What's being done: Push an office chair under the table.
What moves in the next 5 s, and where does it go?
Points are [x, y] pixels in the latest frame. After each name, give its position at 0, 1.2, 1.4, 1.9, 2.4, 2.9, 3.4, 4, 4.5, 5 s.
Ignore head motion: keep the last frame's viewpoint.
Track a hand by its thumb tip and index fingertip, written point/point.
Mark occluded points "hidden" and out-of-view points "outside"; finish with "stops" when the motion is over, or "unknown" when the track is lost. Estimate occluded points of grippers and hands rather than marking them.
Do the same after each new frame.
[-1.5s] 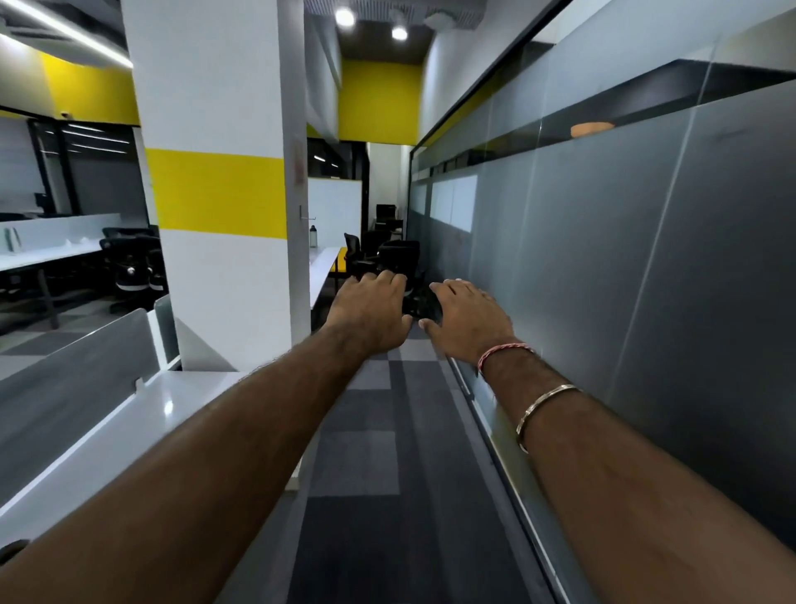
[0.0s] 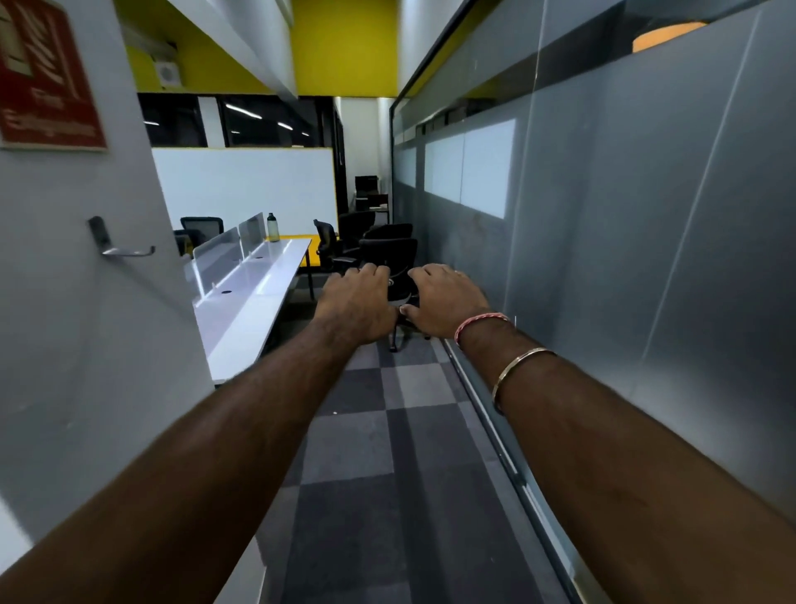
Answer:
left hand: [401, 308]/[382, 276] [387, 228]/[381, 218] [380, 220]/[376, 210] [380, 223]/[376, 215] [384, 224]/[380, 219] [382, 227]/[380, 225] [386, 241]/[384, 240] [382, 243]/[379, 242] [380, 245]/[376, 243] [376, 249]/[373, 247]
right hand: [401, 307]/[414, 278] [387, 228]/[392, 218] [382, 220]/[387, 212] [380, 223]/[384, 217] [383, 224]/[386, 220] [383, 229]/[385, 227] [386, 242]/[387, 240] [382, 242]/[386, 243] [380, 245]/[384, 245] [376, 248]/[381, 248]

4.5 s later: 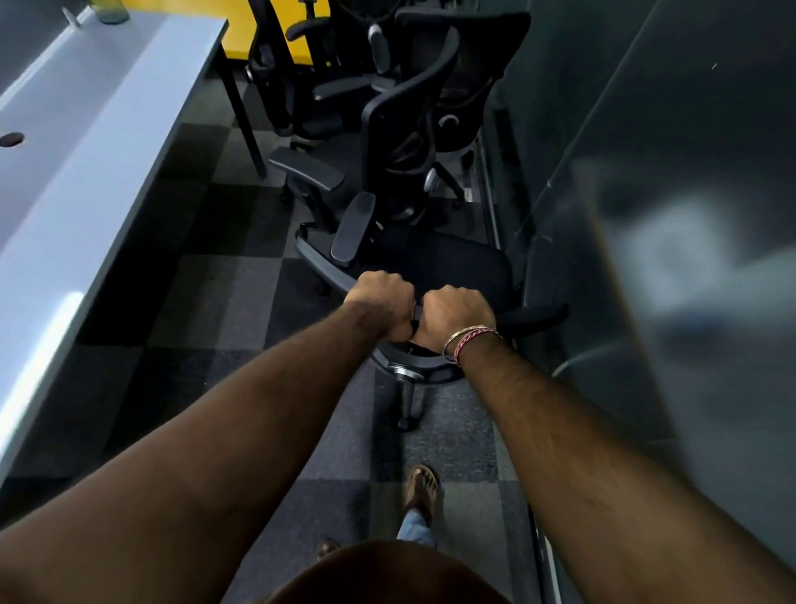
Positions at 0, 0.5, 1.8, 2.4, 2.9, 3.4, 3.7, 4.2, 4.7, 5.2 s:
black mesh office chair: [420, 303] [403, 326] [288, 387] [200, 427] [167, 443] [204, 435] [241, 437] [289, 463] [336, 464] [336, 469]
left hand: [409, 315]/[394, 313] [382, 380]/[368, 379] [323, 491]/[306, 518] [207, 515]/[182, 542] [181, 479]/[166, 501] [287, 413]/[285, 423] [353, 394]/[352, 409] [407, 345]/[414, 356] [427, 297]/[441, 303] [426, 300]/[431, 318]
right hand: [409, 321]/[430, 319] [386, 388]/[410, 381] [331, 490]/[341, 473] [212, 511]/[207, 486] [187, 463]/[178, 446] [290, 399]/[279, 386] [356, 382]/[343, 370] [400, 334]/[385, 328] [421, 289]/[400, 294] [416, 287]/[388, 294]

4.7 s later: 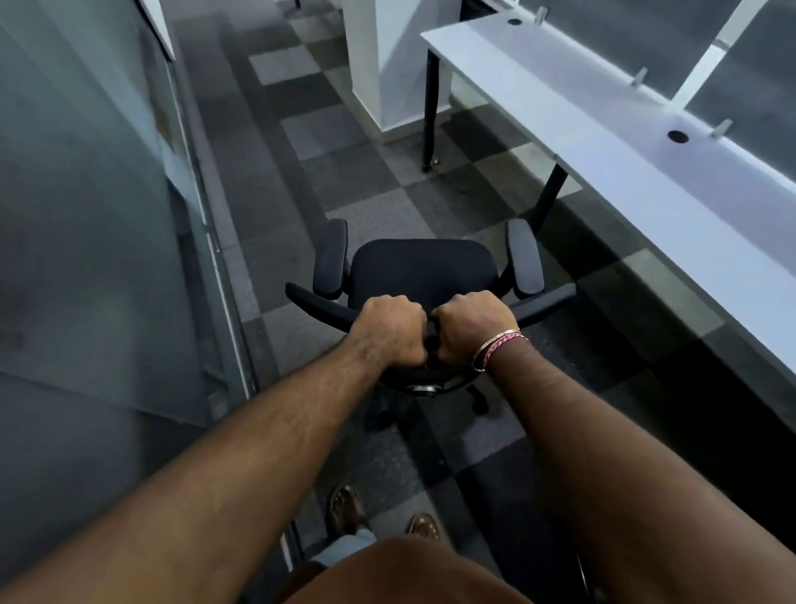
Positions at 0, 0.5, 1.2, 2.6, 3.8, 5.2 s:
black mesh office chair: [425, 305] [427, 300] [391, 224] [316, 61] outside outside
left hand: [421, 342]/[405, 342] [420, 343]/[407, 332] [402, 252]/[384, 248] [310, 87]/[305, 87] outside outside
right hand: [430, 331]/[447, 329] [436, 344]/[457, 322] [409, 252]/[427, 233] [314, 76]/[326, 66] outside outside

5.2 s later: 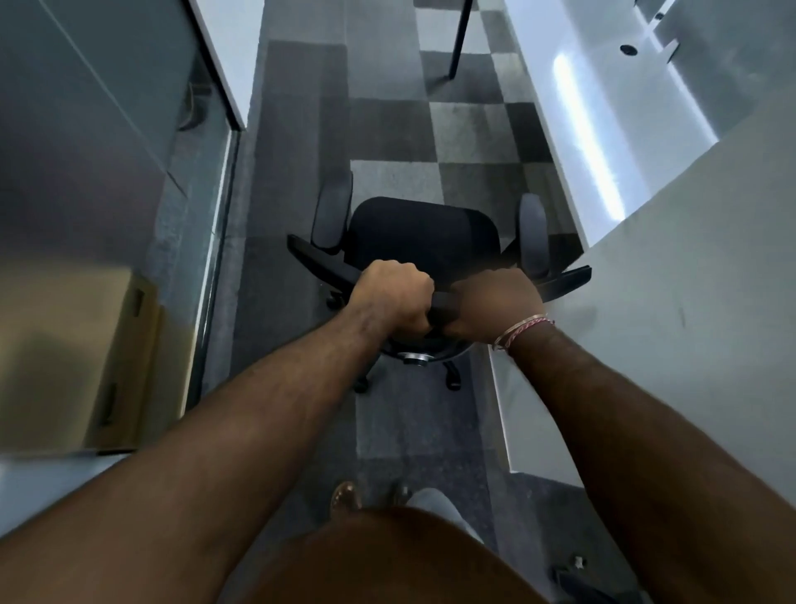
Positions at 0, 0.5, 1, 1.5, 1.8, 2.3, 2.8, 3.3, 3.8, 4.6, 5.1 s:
black mesh office chair: [424, 274] [447, 134] [452, 44] outside outside outside outside outside outside outside outside
left hand: [428, 314]/[414, 306] [435, 173]/[425, 171] [452, 78]/[440, 77] outside outside outside outside outside outside outside outside
right hand: [432, 316]/[469, 307] [444, 172]/[472, 169] [457, 78]/[476, 75] outside outside outside outside outside outside outside outside

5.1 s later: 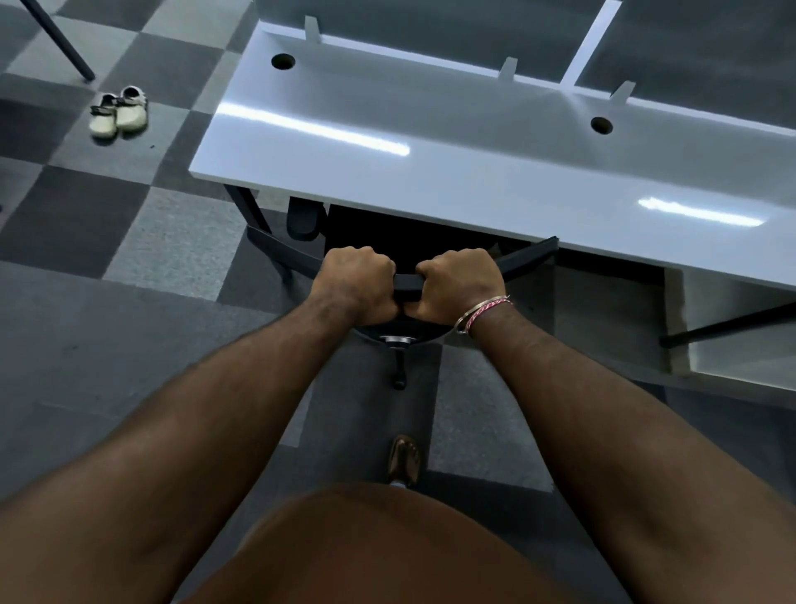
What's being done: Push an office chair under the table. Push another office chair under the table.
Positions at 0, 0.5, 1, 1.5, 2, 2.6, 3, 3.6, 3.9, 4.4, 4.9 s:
black mesh office chair: [402, 280] [376, 241] [362, 233] [372, 248] [399, 287] hidden hidden hidden hidden hidden hidden
left hand: [396, 297]/[380, 290] [369, 255]/[350, 247] [376, 253]/[353, 239] [387, 265]/[389, 237] [567, 295]/[573, 261] outside outside outside outside outside outside
right hand: [399, 301]/[434, 286] [371, 262]/[407, 253] [379, 255]/[410, 249] [392, 268]/[416, 245] [574, 308]/[603, 270] outside outside outside outside outside outside

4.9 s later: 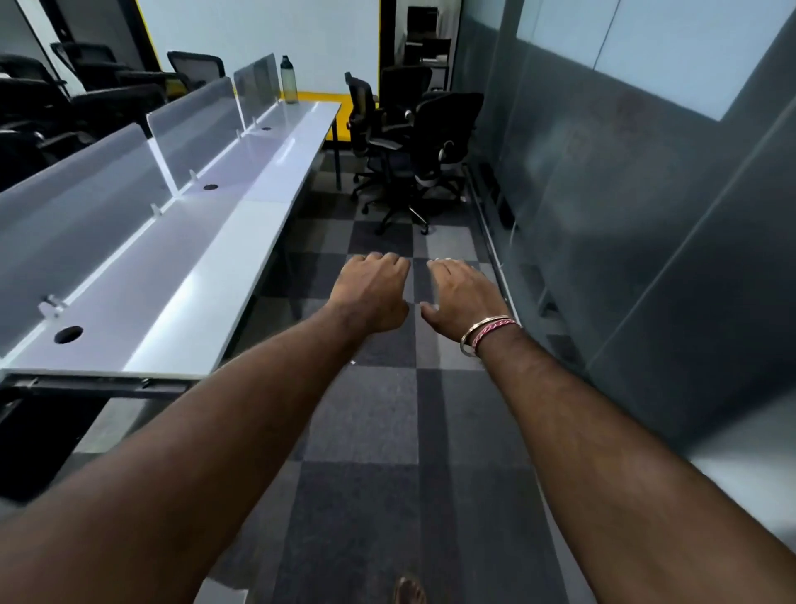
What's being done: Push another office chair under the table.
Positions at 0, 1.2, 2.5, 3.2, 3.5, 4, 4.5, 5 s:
black mesh office chair: [413, 157] [413, 157] [413, 157] [412, 155] [409, 163] [406, 166] stops
left hand: [404, 300]/[402, 266] [431, 142]/[430, 131] [455, 96]/[452, 95] [449, 92]/[443, 90] [445, 97]/[438, 97] [442, 101]/[439, 102] [435, 105]/[433, 106] [437, 109]/[435, 111]
right hand: [423, 303]/[434, 260] [439, 144]/[444, 131] [457, 101]/[458, 97] [450, 95]/[449, 91] [446, 99]/[441, 93] [443, 103]/[443, 101] [438, 103]/[440, 103] [440, 108]/[442, 108]

